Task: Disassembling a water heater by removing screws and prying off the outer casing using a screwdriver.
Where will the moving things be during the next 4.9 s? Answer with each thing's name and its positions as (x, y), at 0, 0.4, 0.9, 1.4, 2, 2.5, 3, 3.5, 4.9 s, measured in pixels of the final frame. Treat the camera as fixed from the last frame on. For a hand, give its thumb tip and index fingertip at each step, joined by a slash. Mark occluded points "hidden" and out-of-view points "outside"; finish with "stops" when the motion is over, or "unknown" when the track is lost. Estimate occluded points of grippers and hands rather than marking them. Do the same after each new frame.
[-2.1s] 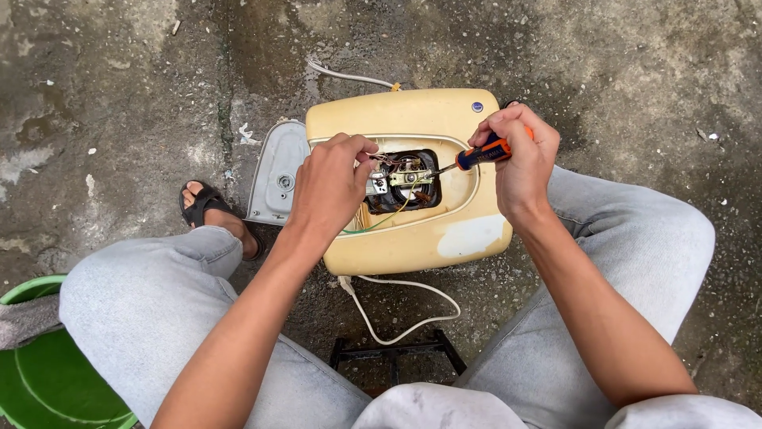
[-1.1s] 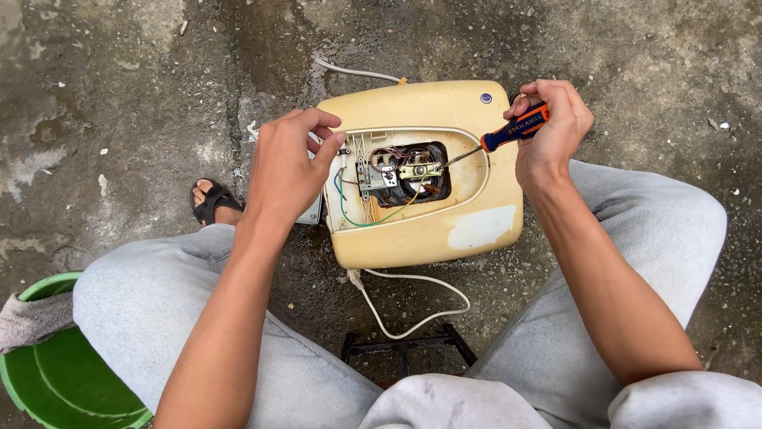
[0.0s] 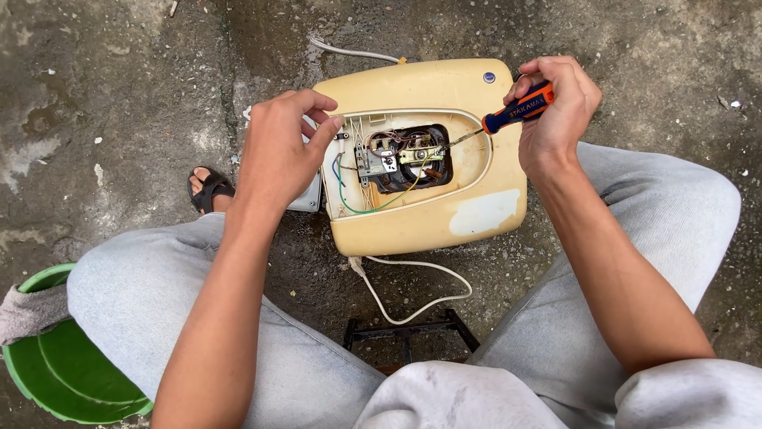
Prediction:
orange and dark blue screwdriver: (501, 118) (497, 121) (492, 127) (468, 150) (485, 148) (477, 137) (462, 128) (461, 134) (472, 122)
left hand: (340, 121)/(336, 107) (343, 122)/(339, 109) (345, 121)/(340, 109) (348, 126)/(341, 113) (342, 134)/(338, 120) (346, 140)/(337, 126) (358, 152)/(348, 137) (364, 160)/(357, 142) (440, 155)/(424, 163)
right hand: (539, 67)/(525, 73) (536, 69)/(520, 75) (512, 86)/(498, 93) (472, 120)/(461, 135) (515, 106)/(507, 127) (482, 105)/(486, 110) (442, 88)/(500, 105) (449, 119)/(488, 130) (435, 126)/(484, 105)

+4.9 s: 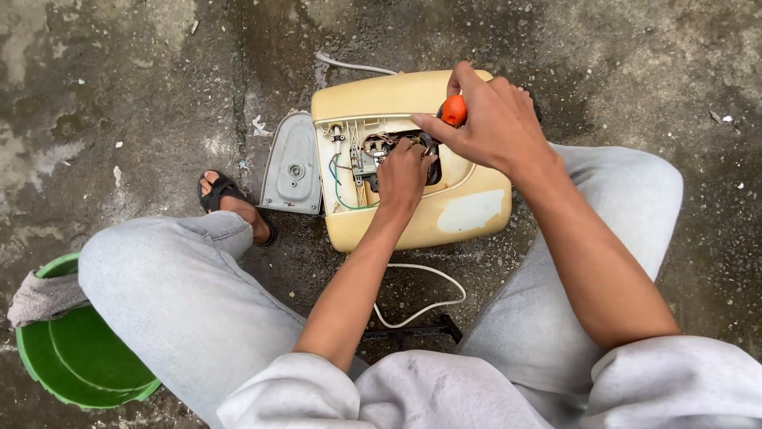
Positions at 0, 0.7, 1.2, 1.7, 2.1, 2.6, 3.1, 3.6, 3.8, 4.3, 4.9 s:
orange and dark blue screwdriver: (449, 116) (452, 124) (443, 133) (436, 133) (442, 136) (447, 127) (444, 124) (445, 131) (446, 137) (445, 119) (446, 135)
left hand: (431, 157)/(416, 164) (433, 154)/(424, 156) stops
right hand: (416, 119)/(461, 102) (444, 140)/(454, 122) (425, 161)/(426, 104) (434, 124)/(453, 118) (435, 138)/(454, 118) (433, 150)/(444, 93) (435, 129)/(477, 123) (456, 148)/(463, 124) (478, 130)/(452, 136) (428, 126)/(455, 91) (452, 150)/(454, 131)

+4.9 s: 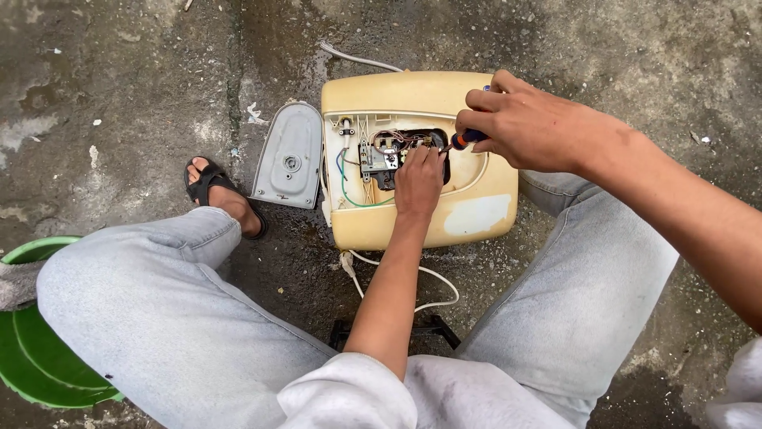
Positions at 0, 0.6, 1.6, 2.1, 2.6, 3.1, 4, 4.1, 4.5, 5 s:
orange and dark blue screwdriver: (467, 137) (465, 136) (463, 131) (461, 137) (461, 133) (456, 136) (462, 126) (461, 132) (461, 132) (465, 121)
right hand: (472, 152)/(475, 134) (486, 146)/(458, 128) (492, 134)/(474, 121) (455, 173)/(446, 113) (452, 126)/(497, 115) (453, 176)/(451, 117) (438, 128)/(485, 89) (444, 116)/(472, 90) (452, 153)/(457, 112) (461, 124)/(468, 81)

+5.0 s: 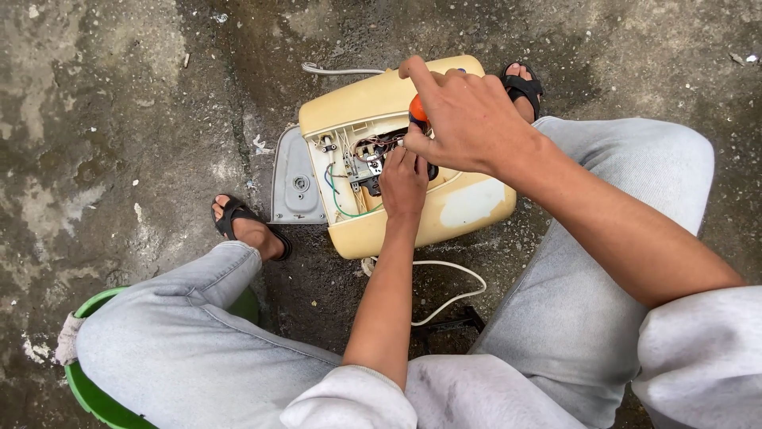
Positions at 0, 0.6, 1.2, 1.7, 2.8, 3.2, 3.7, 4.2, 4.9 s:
left hand: (417, 153)/(414, 161) (420, 152)/(414, 150) (421, 151)/(413, 148) (421, 152)/(414, 148) (422, 150)/(414, 148) (414, 162)/(411, 155) (413, 168)/(397, 165) (400, 169)/(390, 174) (426, 187)/(415, 191)
right hand: (414, 123)/(412, 78) (396, 132)/(408, 85) (426, 136)/(397, 110) (413, 132)/(404, 107) (417, 115)/(438, 98) (394, 160)/(397, 87) (404, 117)/(422, 96) (409, 115)/(422, 95) (407, 113)/(418, 91)

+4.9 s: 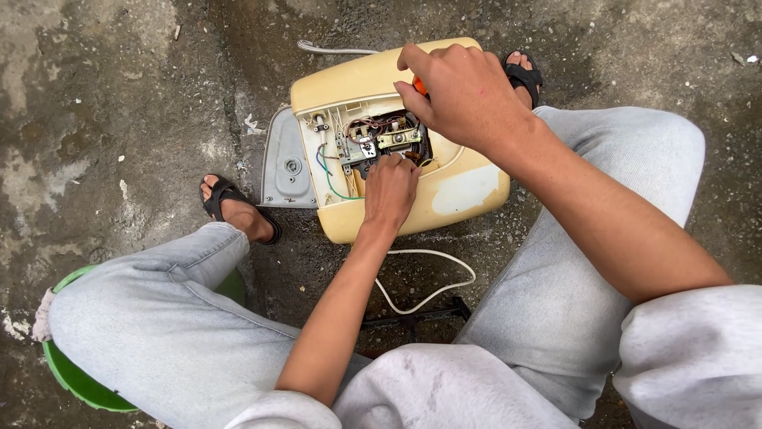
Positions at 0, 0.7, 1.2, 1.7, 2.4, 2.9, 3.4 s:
left hand: (420, 171)/(409, 175) (420, 144)/(409, 141) (422, 141)/(412, 137) stops
right hand: (402, 88)/(414, 65) (403, 101)/(401, 77) (395, 99)/(398, 74) (395, 89)/(429, 67) (408, 112)/(414, 73) (401, 101)/(416, 72) (417, 111)/(432, 83)

